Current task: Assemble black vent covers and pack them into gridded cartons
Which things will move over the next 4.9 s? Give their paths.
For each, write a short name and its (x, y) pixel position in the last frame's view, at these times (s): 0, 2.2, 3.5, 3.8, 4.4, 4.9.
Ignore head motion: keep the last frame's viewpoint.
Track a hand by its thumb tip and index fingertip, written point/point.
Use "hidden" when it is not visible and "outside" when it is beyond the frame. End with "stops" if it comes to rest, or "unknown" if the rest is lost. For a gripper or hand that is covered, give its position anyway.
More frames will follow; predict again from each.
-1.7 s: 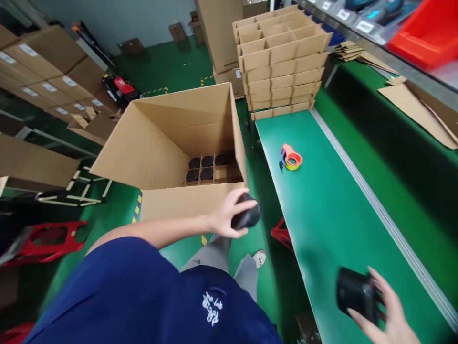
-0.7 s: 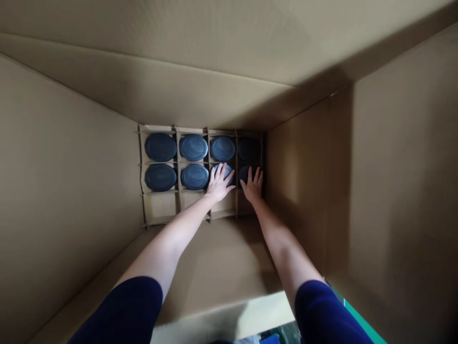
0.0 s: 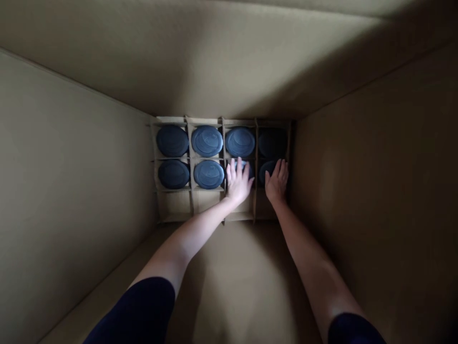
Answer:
left hand: (252, 178)/(248, 163) outside outside outside outside outside

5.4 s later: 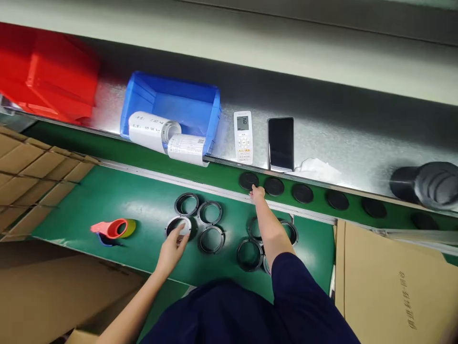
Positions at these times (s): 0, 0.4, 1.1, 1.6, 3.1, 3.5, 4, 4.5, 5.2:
black louvered vent cover: (248, 180) (218, 214) (196, 241) (187, 242) (187, 202) stops
black louvered vent cover: (274, 186) (274, 186) (274, 186) (274, 186) hidden (198, 223) (197, 239) (192, 242) (213, 207)
left hand: (189, 233)/(187, 226) (199, 214)/(214, 211) (165, 243)/(184, 245) (164, 245)/(181, 244) (175, 237)/(177, 229) (179, 217)/(193, 214) (175, 241)/(187, 242) (175, 239)/(190, 238) (173, 238)/(183, 236)
right hand: (252, 182)/(252, 185) (227, 220)/(234, 223) (197, 256)/(190, 244) (173, 280)/(177, 253) unknown

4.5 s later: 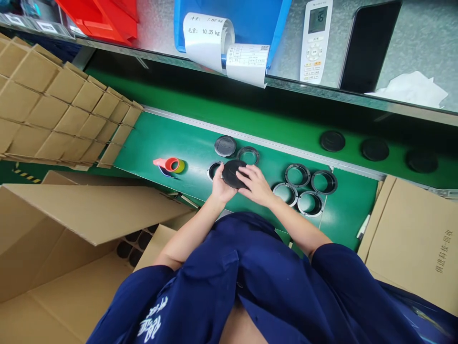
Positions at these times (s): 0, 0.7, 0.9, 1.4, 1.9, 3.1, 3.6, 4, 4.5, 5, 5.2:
black louvered vent cover: (235, 174) (249, 150) (250, 149) (255, 151) stops
black louvered vent cover: (332, 141) (332, 141) (332, 141) (320, 136) (223, 180) (204, 203) (217, 172) (214, 173) stops
black louvered vent cover: (375, 149) (375, 149) (375, 149) (375, 149) (375, 149) (375, 149) (375, 149) (375, 149) (351, 142) (275, 160) (240, 168)
left hand: (225, 165)/(238, 166) (219, 169)/(226, 170) (222, 170)/(228, 170) (238, 168)/(241, 166) (216, 171)/(223, 165) (182, 197)/(199, 194) (180, 194)/(193, 192) (188, 201)/(197, 200) (227, 189)/(230, 186) (253, 164)/(255, 162) (238, 152)/(250, 153)
right hand: (239, 187)/(236, 173) (239, 154)/(247, 137) (240, 147)/(244, 135) (334, 126)/(332, 131) (234, 181)/(240, 181) (201, 221)/(196, 204) (208, 183)/(210, 163) (199, 176)/(201, 162) (344, 126)/(342, 129) unknown

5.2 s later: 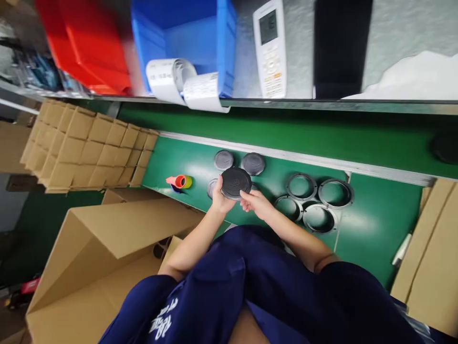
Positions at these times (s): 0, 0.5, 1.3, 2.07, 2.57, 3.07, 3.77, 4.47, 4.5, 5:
black louvered vent cover: (235, 183) (229, 199) (232, 202) (247, 191) (243, 190) (235, 185) stops
black louvered vent cover: (445, 146) (445, 146) (445, 146) (445, 146) (445, 146) (417, 138) (245, 193) (254, 213) (255, 214) (260, 210)
left hand: (221, 175)/(236, 173) (197, 197)/(220, 194) (200, 203)/(223, 201) (209, 207)/(220, 210) (251, 206)/(255, 195) (258, 189)/(256, 182) (227, 183)/(246, 181) (228, 201)/(258, 205) (228, 201)/(259, 205) (238, 197)/(263, 196)
right hand: (241, 187)/(244, 196) (222, 203)/(218, 199) (226, 219)/(220, 206) (230, 203)/(234, 183) (322, 144)/(324, 140) (416, 129)/(404, 133) (256, 197)/(251, 190) (270, 218)/(256, 208) (272, 218)/(257, 208) (270, 234)/(260, 212)

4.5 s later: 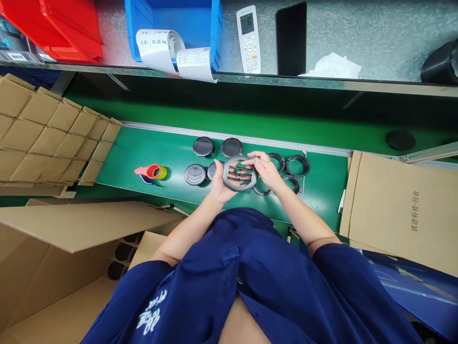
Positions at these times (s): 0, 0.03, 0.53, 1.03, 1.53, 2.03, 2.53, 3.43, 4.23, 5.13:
black louvered vent cover: (239, 173) (240, 173) (244, 172) (243, 175) (270, 160) (264, 153) (260, 153) (253, 151) stops
black louvered vent cover: (401, 140) (401, 140) (401, 140) (401, 140) (401, 140) (401, 140) (389, 132) (242, 161) (247, 175) (257, 180)
left hand: (217, 158)/(243, 159) (218, 158)/(244, 160) (225, 157)/(246, 156) (238, 158)/(256, 161) (244, 165)/(249, 169) (271, 165)/(272, 160) unknown
right hand: (255, 161)/(241, 164) (256, 161)/(242, 164) (255, 180)/(245, 167) (235, 190)/(244, 158) (261, 163)/(270, 146) (281, 135)/(283, 128) (397, 123)/(395, 125) (256, 152)/(249, 150) (263, 168)/(248, 165) (248, 183)/(253, 165)

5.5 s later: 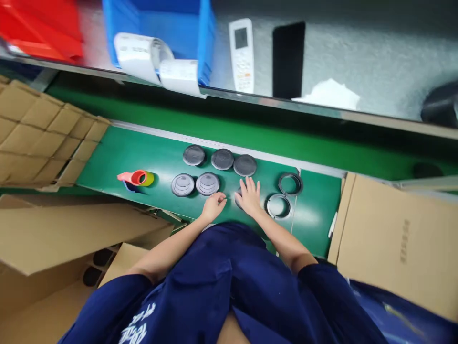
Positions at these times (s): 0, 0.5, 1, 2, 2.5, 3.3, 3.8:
black louvered vent cover: (223, 159) (223, 159) (223, 159) (223, 159) (223, 159) (223, 159) (217, 170)
black louvered vent cover: (182, 184) (186, 184) (138, 262) (125, 296) (128, 295) hidden hidden
black louvered vent cover: (208, 183) (207, 187) (194, 204) (137, 276) (137, 275) hidden hidden
left hand: (224, 201)/(225, 198) (190, 205)/(190, 178) (132, 285)/(109, 259) (128, 302)/(122, 287) (130, 295)/(129, 286) (126, 245)/(137, 236) (199, 174)/(195, 151)
right hand: (237, 192)/(242, 180) (207, 203)/(197, 180) (183, 224)/(179, 199) (136, 286)/(121, 285) (131, 286)/(127, 283) (176, 193)/(180, 175) (212, 184)/(213, 160)

